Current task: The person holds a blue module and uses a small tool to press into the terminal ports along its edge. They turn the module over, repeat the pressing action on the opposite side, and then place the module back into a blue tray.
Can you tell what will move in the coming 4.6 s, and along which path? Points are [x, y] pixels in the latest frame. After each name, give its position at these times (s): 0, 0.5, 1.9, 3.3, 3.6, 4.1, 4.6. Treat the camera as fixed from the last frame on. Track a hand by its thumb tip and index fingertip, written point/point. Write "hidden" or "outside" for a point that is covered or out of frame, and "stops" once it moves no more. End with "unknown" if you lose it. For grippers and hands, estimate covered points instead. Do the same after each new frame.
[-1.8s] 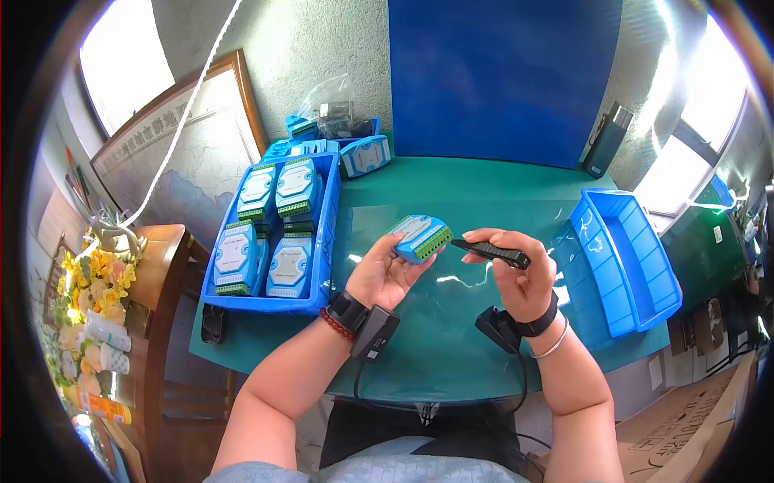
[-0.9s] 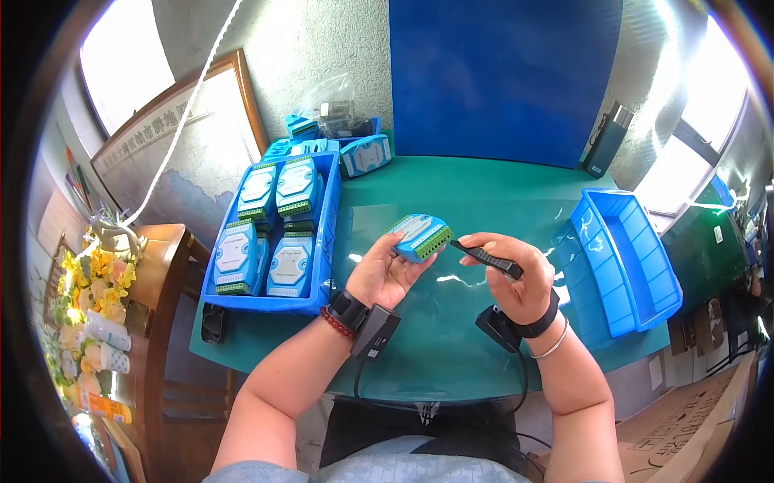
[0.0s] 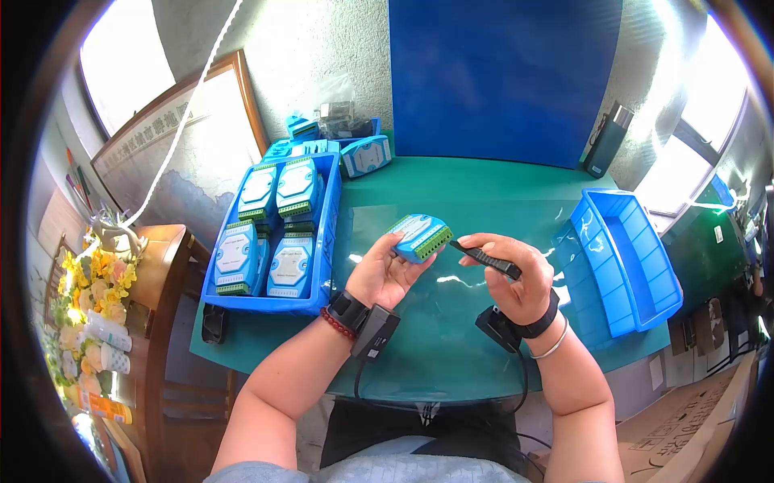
black pen-style screwdriver: [486, 260] [495, 235] [483, 263] [489, 248] [495, 242] [486, 251] [481, 269]
right hand: [482, 264]/[488, 249] [512, 236]/[509, 217] [477, 270]/[483, 254] [494, 256]/[495, 237] [506, 247]/[506, 228] [488, 260]/[491, 241] [469, 276]/[478, 256]

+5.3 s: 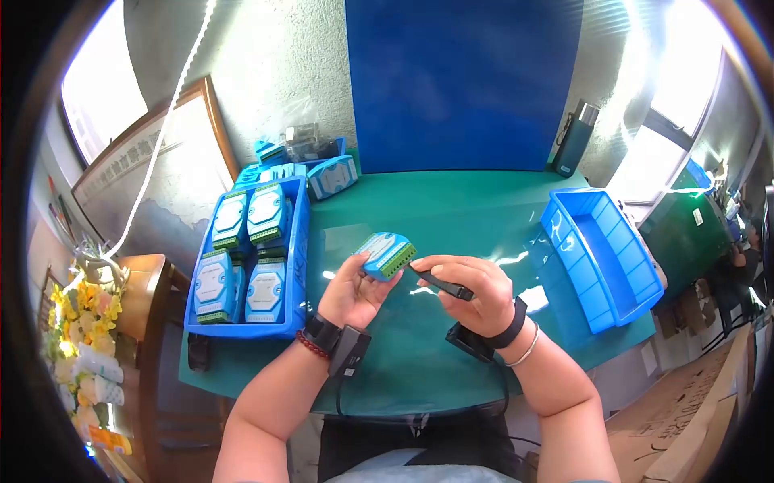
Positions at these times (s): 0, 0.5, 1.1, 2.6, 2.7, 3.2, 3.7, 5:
black pen-style screwdriver: [441, 283] [442, 283] [442, 281] [442, 279] [442, 279] [446, 274] [451, 260] [439, 287]
right hand: [436, 289]/[435, 272] [434, 291]/[437, 271] [434, 290]/[438, 270] [438, 289]/[439, 271] [436, 287]/[440, 268] [445, 283]/[446, 264] [466, 262]/[464, 242] [431, 296]/[436, 277]

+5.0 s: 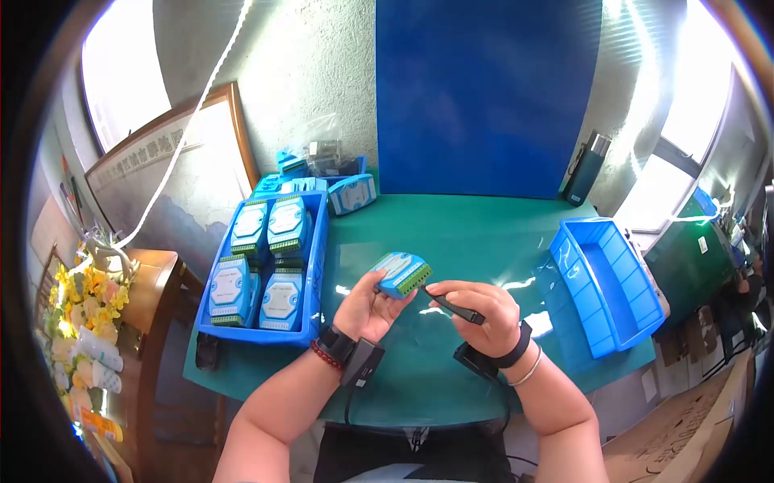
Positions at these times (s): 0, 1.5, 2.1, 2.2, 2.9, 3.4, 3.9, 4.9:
black pen-style screwdriver: [455, 307] [464, 283] [448, 311] [446, 313] [446, 313] [446, 314] [460, 286] [441, 322]
right hand: [446, 314]/[453, 297] [481, 288]/[477, 267] [444, 316]/[445, 302] [442, 319]/[442, 305] [440, 322]/[441, 306] [440, 321]/[442, 305] [475, 290]/[472, 269] [433, 325]/[436, 312]

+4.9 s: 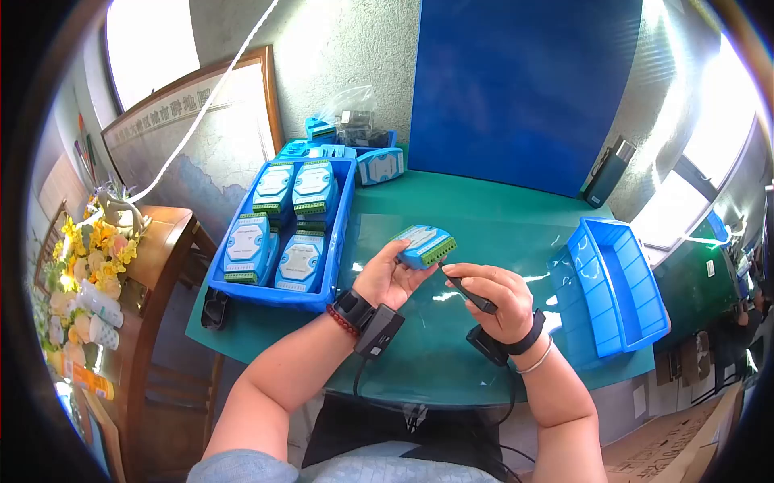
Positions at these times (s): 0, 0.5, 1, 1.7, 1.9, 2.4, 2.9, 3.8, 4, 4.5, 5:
blue module with green terminals: [424, 245] [423, 246] [424, 246] [423, 245] [423, 246] [423, 246] [422, 246] [420, 243] [419, 243] [420, 238] [420, 229]
black pen-style screwdriver: [469, 293] [484, 265] [473, 283] [470, 290] [476, 278] [477, 277] [472, 287] [476, 271] [465, 290] [483, 265] [459, 276]
left hand: [405, 239]/[422, 239] [405, 238]/[418, 237] [407, 239]/[421, 238] [408, 237]/[426, 236] [406, 240]/[418, 236] [404, 238]/[417, 238] [404, 237]/[419, 236] [403, 237]/[415, 237] [401, 237]/[418, 236] [401, 234]/[415, 232] [431, 249]/[425, 222]
right hand: [459, 297]/[467, 282] [492, 274]/[494, 255] [469, 289]/[476, 272] [459, 295]/[468, 277] [468, 289]/[477, 267] [475, 287]/[477, 266] [466, 291]/[471, 275] [473, 282]/[479, 264] [456, 296]/[465, 278] [494, 273]/[496, 256] [467, 251]/[458, 250]

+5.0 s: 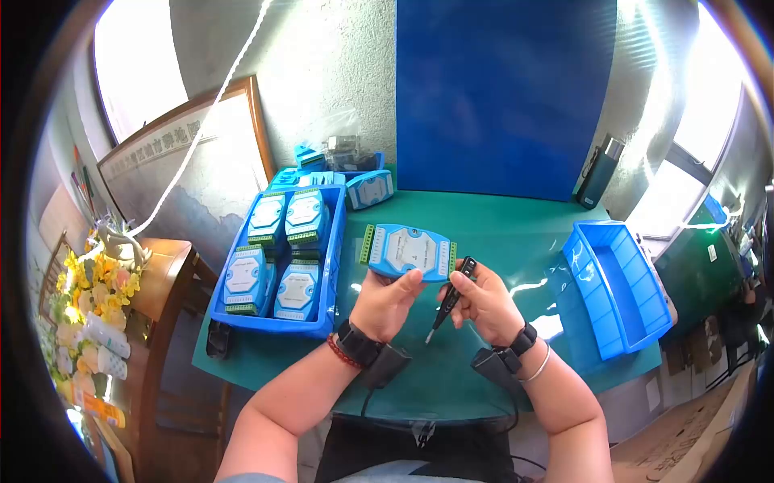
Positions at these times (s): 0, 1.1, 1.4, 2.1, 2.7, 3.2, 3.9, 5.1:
blue module with green terminals: [409, 252] [406, 280] [404, 276] [402, 277] [405, 278] [407, 279] [407, 279] [415, 285]
black pen-style screwdriver: [451, 296] [486, 269] [480, 286] [464, 287] [459, 286] [459, 294] [468, 290] [461, 306]
left hand: [419, 273]/[414, 245] [368, 247]/[417, 248] [364, 246]/[412, 247] [360, 248]/[406, 248] [365, 248]/[410, 252] [368, 247]/[413, 252] [372, 246]/[415, 251] [384, 249]/[426, 259]
right hand: [456, 271]/[449, 270] [500, 252]/[492, 239] [492, 278]/[492, 267] [461, 289]/[462, 283] [452, 289]/[458, 278] [449, 298]/[455, 281] [457, 299]/[470, 269] [448, 321]/[451, 298]

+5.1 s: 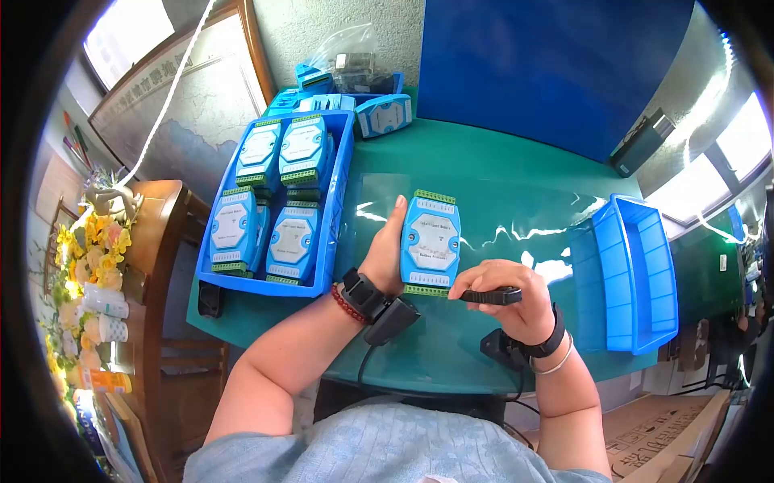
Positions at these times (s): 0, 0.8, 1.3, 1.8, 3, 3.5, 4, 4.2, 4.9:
black pen-style screwdriver: [487, 296] [493, 279] [488, 272] [492, 271] [496, 274] [491, 276] [491, 276] [493, 290] [499, 268]
left hand: [397, 196]/[446, 211] [383, 197]/[434, 204] [383, 200]/[432, 205] [383, 199]/[432, 202] [390, 198]/[440, 207] [397, 199]/[445, 210] [394, 199]/[442, 209] stops
right hand: [468, 309]/[478, 288] [481, 287]/[489, 266] [475, 278]/[489, 256] [484, 275]/[494, 246] [495, 280]/[501, 254] [485, 284]/[491, 259] [482, 288]/[491, 259] [476, 300]/[489, 275] [497, 275]/[511, 249]

